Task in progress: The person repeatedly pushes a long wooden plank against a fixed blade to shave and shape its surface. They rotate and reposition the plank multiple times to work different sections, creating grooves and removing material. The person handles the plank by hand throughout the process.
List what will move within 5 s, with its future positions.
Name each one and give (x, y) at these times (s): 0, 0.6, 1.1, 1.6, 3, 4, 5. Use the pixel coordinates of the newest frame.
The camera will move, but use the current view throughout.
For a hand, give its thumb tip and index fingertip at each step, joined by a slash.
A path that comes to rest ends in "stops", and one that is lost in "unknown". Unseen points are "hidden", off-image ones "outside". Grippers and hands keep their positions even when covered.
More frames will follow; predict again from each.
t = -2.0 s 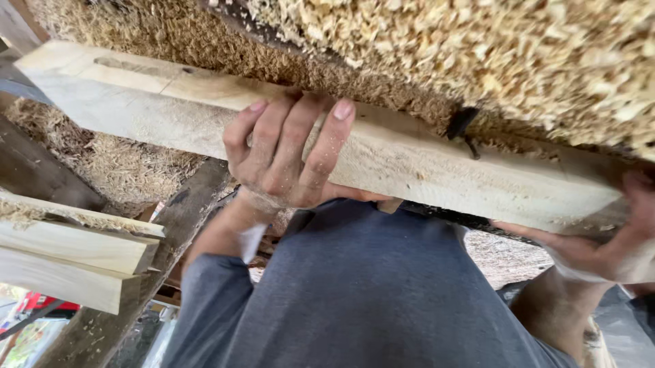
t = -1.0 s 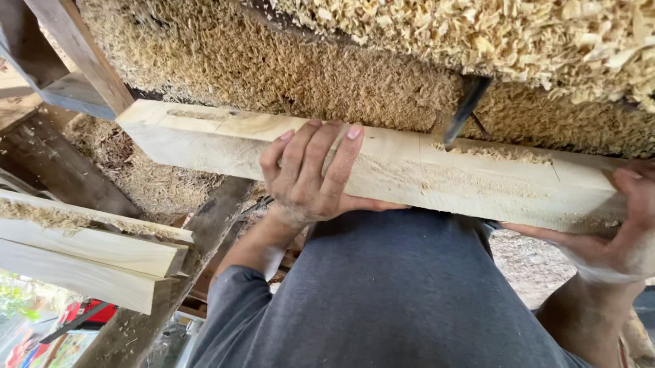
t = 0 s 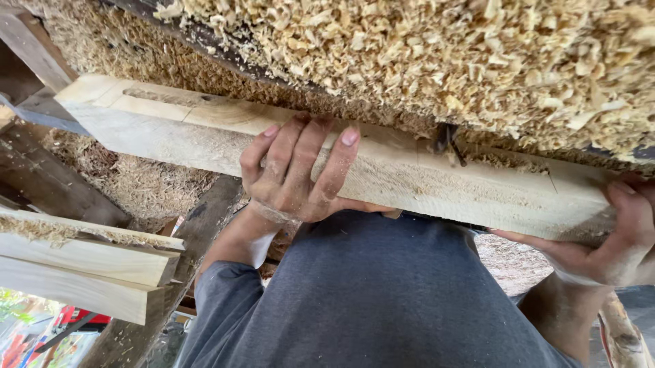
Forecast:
long pale wooden plank with slots: (507, 196) (501, 184) (511, 197) (516, 203) (495, 202) (481, 140) (435, 156)
left hand: (378, 206)/(350, 126) (402, 214)/(348, 138) (390, 223)/(366, 144) (391, 222)/(368, 142) (384, 210)/(355, 121) (346, 150)/(312, 25) (319, 148)/(269, 55)
right hand: (522, 225)/(567, 195) (526, 203)/(620, 161) (520, 220)/(621, 186) (513, 222)/(610, 189) (498, 215)/(606, 193) (463, 183)/(591, 143) (418, 206)/(532, 161)

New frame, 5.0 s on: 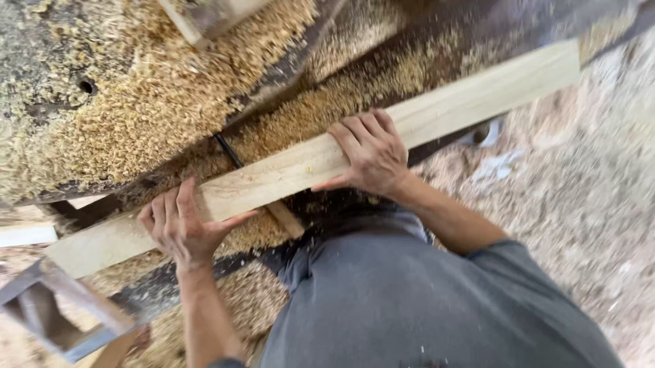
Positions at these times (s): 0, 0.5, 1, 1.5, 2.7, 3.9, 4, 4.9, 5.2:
long pale wooden plank with slots: (302, 166) (294, 170) (307, 145) (312, 151) (288, 162) (329, 146) (329, 146) (298, 159) (335, 143)
left hand: (251, 213)/(191, 179) (234, 212)/(176, 179) (261, 205)/(191, 165) (251, 205)/(193, 169) (226, 222)/(165, 188) (277, 201)/(217, 156) (285, 195)/(219, 151) (246, 215)/(180, 182) (286, 193)/(223, 154)
right hand: (314, 194)/(335, 129) (302, 198)/(321, 132) (334, 167)/(352, 113) (342, 178)/(354, 116) (319, 188)/(331, 126) (370, 162)/(373, 106) (379, 162)/(379, 105) (322, 180)/(333, 122) (381, 161)/(389, 104)

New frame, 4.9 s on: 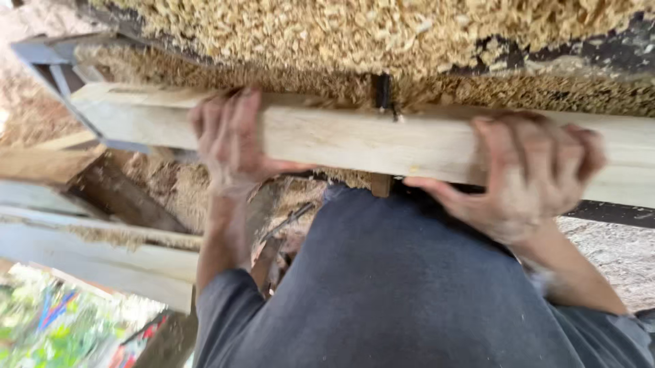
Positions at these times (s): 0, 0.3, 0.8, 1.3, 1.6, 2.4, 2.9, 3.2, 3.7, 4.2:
long pale wooden plank with slots: (414, 143) (474, 151) (388, 130) (387, 133) (379, 136) (456, 150) (397, 135) (383, 106) (397, 160) (432, 167)
left hand: (316, 159)/(258, 95) (373, 169)/(328, 92) (319, 157)/(258, 78) (308, 155)/(247, 89) (300, 163)/(243, 95) (348, 170)/(305, 87) (316, 156)/(250, 81) (307, 137)/(232, 40) (321, 189)/(271, 110) unknown
right hand: (422, 177)/(497, 123) (502, 185)/(590, 138) (410, 162)/(479, 96) (401, 157)/(464, 101) (398, 172)/(463, 112) (491, 179)/(565, 131) (434, 157)/(504, 101) (393, 143)/(468, 66) (396, 182)/(443, 149) (451, 188)/(506, 155)

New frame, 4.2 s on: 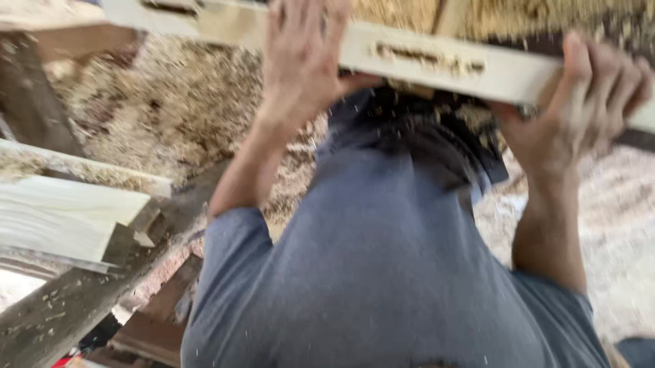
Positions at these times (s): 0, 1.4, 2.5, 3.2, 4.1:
long pale wooden plank with slots: (481, 72) (475, 92) (485, 48) (493, 20) (488, 50)
right hand: (495, 98)/(571, 42) (521, 130)/(567, 111) (510, 104)/(592, 66) (535, 61)/(608, 33) (520, 109)/(595, 75)

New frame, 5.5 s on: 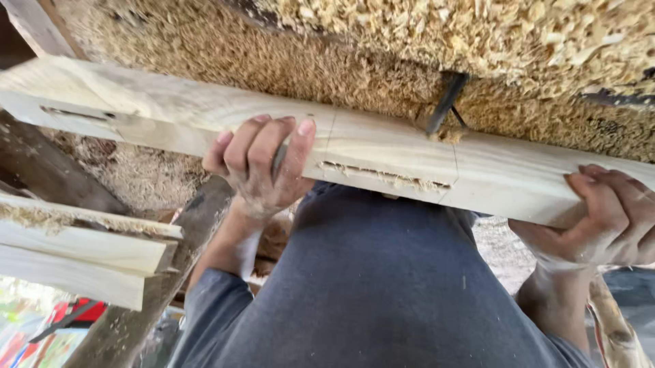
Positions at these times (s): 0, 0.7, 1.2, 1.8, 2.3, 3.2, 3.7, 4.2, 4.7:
long pale wooden plank with slots: (461, 174) (468, 162) (467, 177) (471, 176) (483, 166) (484, 176) (489, 171) (486, 141) (490, 166)
left hand: (311, 144)/(308, 123) (308, 142)/(303, 117) (309, 142)/(314, 121) (319, 152)/(317, 124) (313, 137)/(317, 112) (310, 146)/(330, 124) (328, 149)/(332, 130) (346, 121)/(323, 95) (332, 140)/(337, 126)
right hand: (498, 203)/(578, 187) (505, 195)/(600, 172) (513, 189)/(584, 186) (505, 197)/(582, 192) (525, 180)/(593, 174) (529, 195)/(601, 187) (530, 215)/(599, 188) (561, 145)/(621, 134) (561, 176)/(610, 167)

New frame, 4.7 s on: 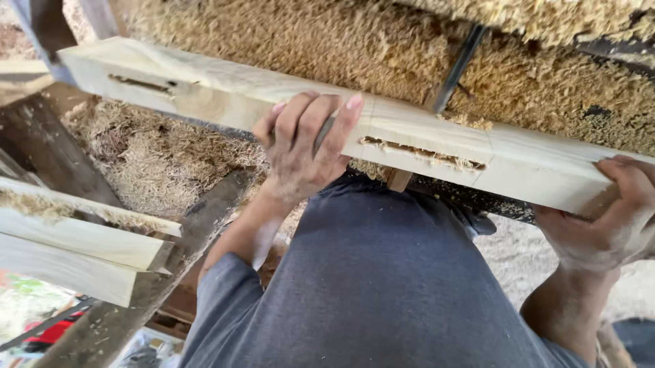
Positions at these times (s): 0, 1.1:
long pale wooden plank with slots: (493, 162) (507, 169)
right hand: (562, 185)/(608, 171) (540, 215)/(594, 202)

